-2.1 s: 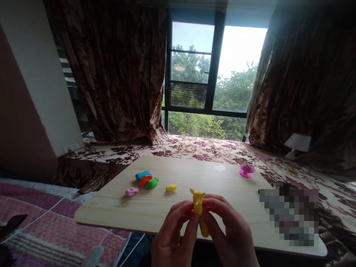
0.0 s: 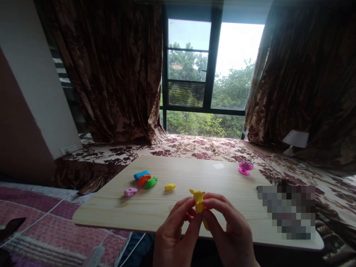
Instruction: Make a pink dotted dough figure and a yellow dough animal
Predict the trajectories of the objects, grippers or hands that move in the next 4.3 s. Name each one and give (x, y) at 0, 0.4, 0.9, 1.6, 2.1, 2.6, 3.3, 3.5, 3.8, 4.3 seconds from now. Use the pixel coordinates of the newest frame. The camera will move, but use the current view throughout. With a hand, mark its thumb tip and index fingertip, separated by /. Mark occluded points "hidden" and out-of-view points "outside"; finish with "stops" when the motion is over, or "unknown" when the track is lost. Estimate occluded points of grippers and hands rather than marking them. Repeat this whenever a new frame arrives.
long yellow dough animal: (200, 205) (198, 211) (199, 213) (199, 207) (201, 204) (201, 202) (196, 209) (195, 203) (196, 203) (198, 208)
left hand: (203, 215)/(199, 200) (202, 215)/(199, 205) (202, 217)/(198, 206) (201, 217)/(191, 202) (200, 218)/(198, 202) (199, 217)/(201, 206) (194, 212)/(187, 201) (193, 210)/(189, 199) (189, 207)/(190, 198) (189, 205)/(190, 198)
right hand: (208, 214)/(205, 205) (209, 219)/(201, 206) (210, 221)/(200, 207) (208, 216)/(202, 202) (209, 212)/(205, 200) (208, 211)/(203, 201) (208, 215)/(206, 200) (203, 216)/(201, 202) stops

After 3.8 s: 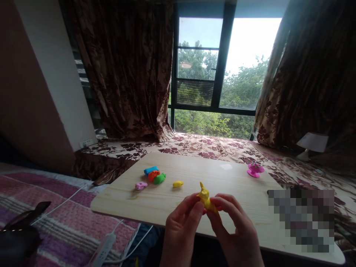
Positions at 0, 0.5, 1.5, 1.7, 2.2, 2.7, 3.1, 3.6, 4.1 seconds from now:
long yellow dough animal: (207, 201) (210, 206) (208, 207) (209, 207) (207, 209) (206, 217) (207, 217) (209, 220) (206, 221)
left hand: (201, 204)/(201, 196) (200, 202)/(201, 195) (202, 200)/(205, 194) (203, 200)/(205, 193) (202, 199)/(205, 193) (200, 201)/(209, 196) (204, 201)/(210, 197) (211, 208)/(206, 200) (210, 210)/(203, 201)
right hand: (213, 213)/(212, 203) (215, 213)/(212, 203) (212, 217)/(204, 197) (212, 217)/(205, 194) (213, 220)/(203, 200) (214, 221)/(203, 203) (216, 216)/(206, 199) (214, 193)/(211, 199) (207, 204)/(205, 201)

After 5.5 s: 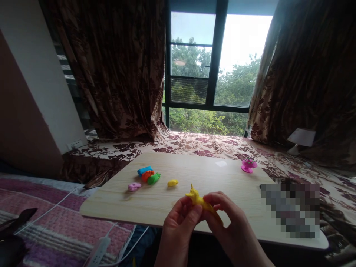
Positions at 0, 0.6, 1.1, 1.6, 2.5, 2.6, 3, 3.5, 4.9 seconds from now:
long yellow dough animal: (204, 205) (206, 213) (204, 201) (201, 203) (206, 202) (208, 202) (207, 204) (207, 205) (206, 207)
left hand: (200, 203)/(195, 197) (198, 204)/(197, 198) (193, 202)/(191, 193) (198, 200)/(194, 195) (194, 210)/(200, 191) (193, 211)/(202, 194) (195, 208)/(196, 190) (197, 212)/(195, 193) (201, 206)/(201, 200)
right hand: (208, 214)/(205, 204) (212, 216)/(205, 205) (210, 210)/(207, 201) (208, 211)/(205, 202) (219, 212)/(210, 199) (219, 212)/(210, 200) (220, 214)/(211, 206) (221, 216)/(212, 199) (214, 216)/(206, 204)

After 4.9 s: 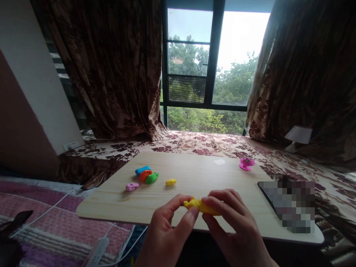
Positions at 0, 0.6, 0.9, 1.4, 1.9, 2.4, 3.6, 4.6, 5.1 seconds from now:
long yellow dough animal: (202, 206) (207, 205) (208, 206) (202, 208) (203, 212) (213, 212) (210, 216) (200, 204) (200, 207)
left hand: (198, 205)/(198, 199) (191, 208)/(206, 203) (192, 210)/(206, 200) (203, 214)/(199, 203) (209, 215)/(206, 208) (200, 214)/(195, 200) (204, 207)/(200, 196) (198, 208)/(195, 204) (191, 206)/(190, 201)
right hand: (211, 215)/(202, 203) (211, 210)/(204, 203) (212, 208)/(205, 204) (215, 211)/(207, 203) (212, 208)/(206, 209) (218, 215)/(210, 201) (213, 208)/(207, 201) (206, 211)/(203, 205) (208, 217)/(203, 204)

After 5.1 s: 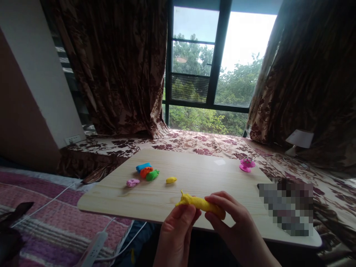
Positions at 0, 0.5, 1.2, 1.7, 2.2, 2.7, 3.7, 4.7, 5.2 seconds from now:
long yellow dough animal: (201, 204) (196, 201) (198, 202) (203, 203) (203, 210) (202, 216) (203, 208) (206, 207) (205, 205)
left hand: (193, 203)/(192, 198) (188, 199)/(185, 197) (191, 201)/(188, 198) (207, 211)/(198, 196) (206, 223)/(200, 196) (207, 222)/(204, 209) (207, 211)/(206, 197) (204, 215)/(197, 209) (202, 217)/(204, 218)
right hand: (209, 214)/(205, 201) (212, 214)/(207, 200) (216, 220)/(212, 194) (210, 211)/(202, 196) (212, 220)/(202, 203) (211, 223)/(200, 207) (208, 219)/(198, 207) (209, 218)/(201, 205) (208, 215)/(200, 204)

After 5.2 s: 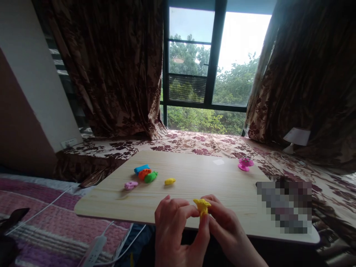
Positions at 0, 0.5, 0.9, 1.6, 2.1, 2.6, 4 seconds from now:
long yellow dough animal: (202, 207) (209, 202) (203, 201) (196, 197) (203, 186) (211, 177) (204, 178)
left hand: (200, 219)/(201, 220) (194, 213)/(192, 193) (200, 203)/(200, 194) (188, 196)/(189, 189) (194, 200)/(191, 188) unknown
right hand: (205, 216)/(197, 205) (214, 211)/(209, 196) (205, 211)/(201, 198) (207, 209)/(204, 197) (213, 193)/(209, 186) (216, 181)/(216, 181) (208, 182)/(209, 185)

